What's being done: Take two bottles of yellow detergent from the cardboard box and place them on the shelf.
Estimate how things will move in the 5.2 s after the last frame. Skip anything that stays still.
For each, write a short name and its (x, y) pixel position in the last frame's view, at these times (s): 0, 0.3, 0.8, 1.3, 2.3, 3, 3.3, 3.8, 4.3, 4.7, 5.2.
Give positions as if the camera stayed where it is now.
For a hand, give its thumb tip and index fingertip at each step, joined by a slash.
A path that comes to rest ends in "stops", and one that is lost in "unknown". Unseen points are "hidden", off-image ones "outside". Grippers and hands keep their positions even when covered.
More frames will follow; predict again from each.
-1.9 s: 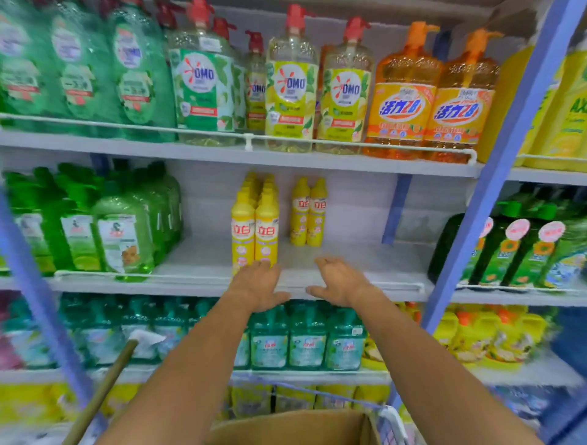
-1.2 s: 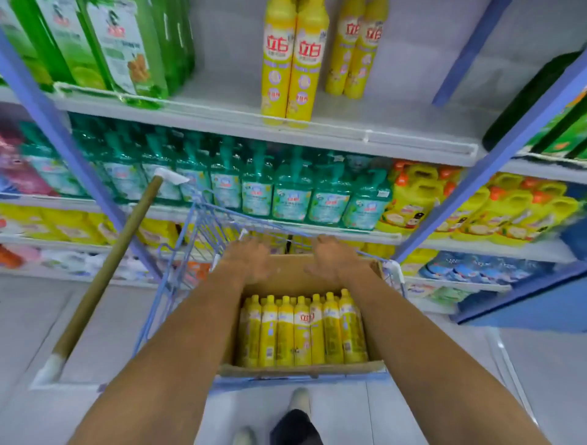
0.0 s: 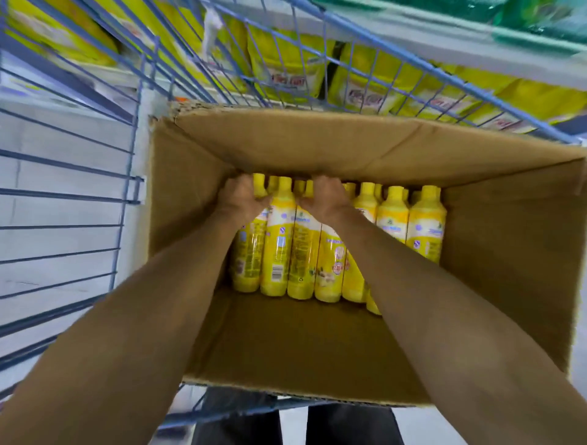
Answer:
left hand: (273, 201)/(256, 190) (276, 212)/(266, 199) (271, 240)/(256, 215) (268, 251)/(257, 225) unknown
right hand: (297, 198)/(312, 190) (300, 205)/(311, 183) (295, 229)/(307, 209) (283, 252)/(307, 222) unknown

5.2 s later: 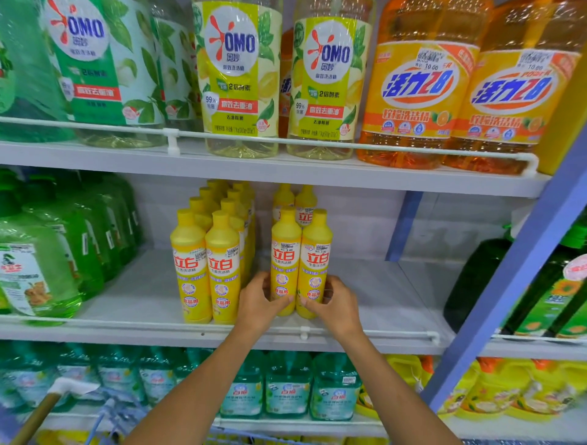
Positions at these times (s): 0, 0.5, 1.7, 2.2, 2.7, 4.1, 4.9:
yellow detergent bottle: (284, 261) (282, 241) (281, 233) stops
yellow detergent bottle: (314, 263) (308, 243) (304, 236) stops
left hand: (294, 298)/(277, 278) (294, 274)/(278, 264) (291, 262)/(276, 253) (291, 274)/(280, 259) (282, 340)/(265, 314) outside outside
right hand: (299, 298)/(315, 281) (292, 273)/(308, 262) (291, 259)/(304, 252) (305, 269)/(318, 257) (297, 335)/(309, 302) outside outside

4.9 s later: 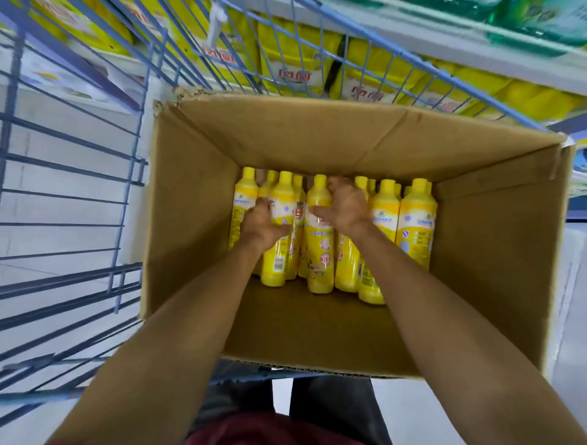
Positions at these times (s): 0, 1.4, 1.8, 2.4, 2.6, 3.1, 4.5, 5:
yellow detergent bottle: (279, 229) (277, 226) (272, 202) hidden hidden hidden hidden hidden
yellow detergent bottle: (320, 236) (320, 231) (389, 224) hidden hidden hidden hidden hidden
left hand: (293, 230)/(273, 211) (305, 286)/(280, 246) (322, 333)/(266, 235) unknown
right hand: (308, 211)/(330, 190) (297, 254)/(327, 229) (323, 265)/(381, 221) unknown

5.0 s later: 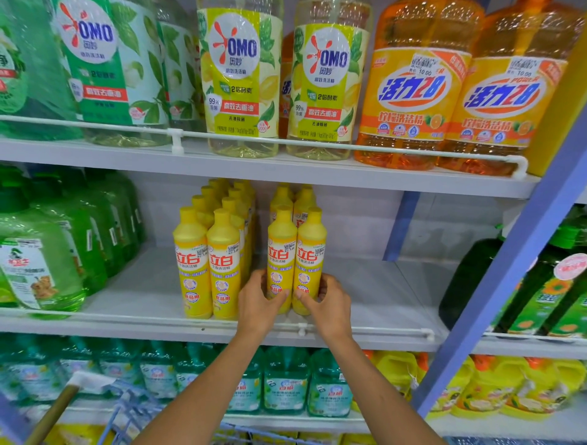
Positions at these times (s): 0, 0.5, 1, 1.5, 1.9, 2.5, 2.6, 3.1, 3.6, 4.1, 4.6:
yellow detergent bottle: (281, 260) (279, 249) (278, 242) stops
yellow detergent bottle: (309, 261) (304, 252) (303, 245) stops
left hand: (290, 291)/(270, 274) (291, 278)/(269, 268) (290, 270)/(270, 261) (290, 268)/(272, 260) (289, 269)/(271, 261) (296, 316)/(284, 296) (295, 330)/(279, 311) (264, 444)/(241, 401) outside outside outside
right hand: (294, 291)/(311, 277) (291, 277)/(306, 267) (294, 270)/(304, 260) (293, 267)/(304, 257) (292, 268)/(303, 258) (307, 306)/(322, 285) (307, 328)/(322, 300) (277, 443)/(287, 387) outside outside outside

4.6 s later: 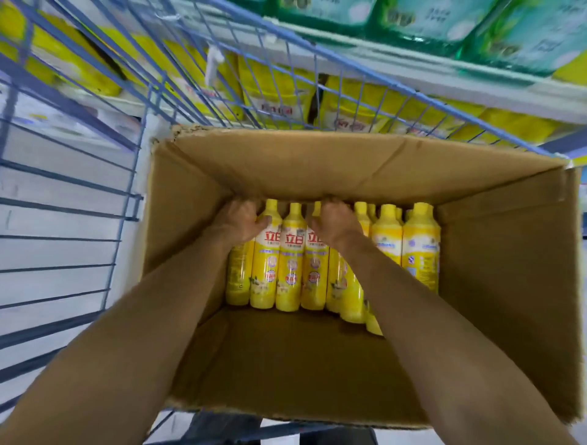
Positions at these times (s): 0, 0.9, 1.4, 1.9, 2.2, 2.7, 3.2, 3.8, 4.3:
yellow detergent bottle: (239, 266) (243, 267) (244, 277) (252, 303) hidden hidden hidden hidden hidden
yellow detergent bottle: (316, 260) (318, 266) (315, 276) (322, 291) (428, 367) hidden hidden hidden hidden
left hand: (271, 216)/(260, 207) (264, 216)/(257, 212) (269, 255)/(254, 235) (284, 275)/(269, 247) (323, 243)/(313, 174) unknown
right hand: (308, 217)/(323, 208) (308, 223)/(323, 225) (300, 256)/(312, 235) (305, 267)/(322, 245) (362, 249)/(379, 176) unknown

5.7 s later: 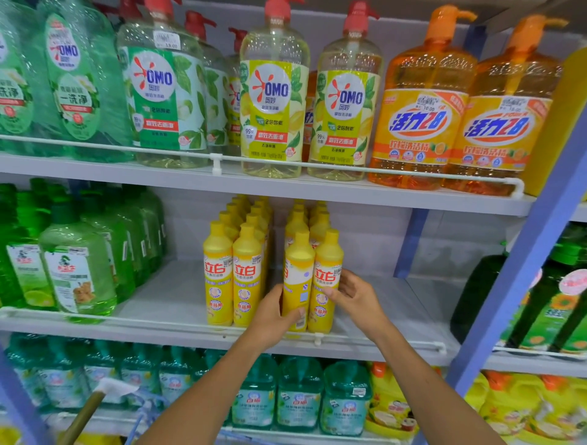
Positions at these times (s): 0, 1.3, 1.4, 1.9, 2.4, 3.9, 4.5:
yellow detergent bottle: (297, 281) (295, 273) (295, 273) (295, 265) (294, 265) (288, 298) hidden
yellow detergent bottle: (325, 281) (321, 275) (321, 274) (320, 268) (320, 268) (313, 300) hidden
left hand: (307, 310)/(295, 289) (306, 301)/(288, 284) (303, 303)/(287, 284) (304, 293)/(286, 279) (304, 292)/(286, 279) outside outside
right hand: (324, 292)/(328, 272) (313, 302)/(323, 287) (313, 302)/(322, 287) (313, 295)/(320, 281) (312, 295)/(318, 282) outside outside

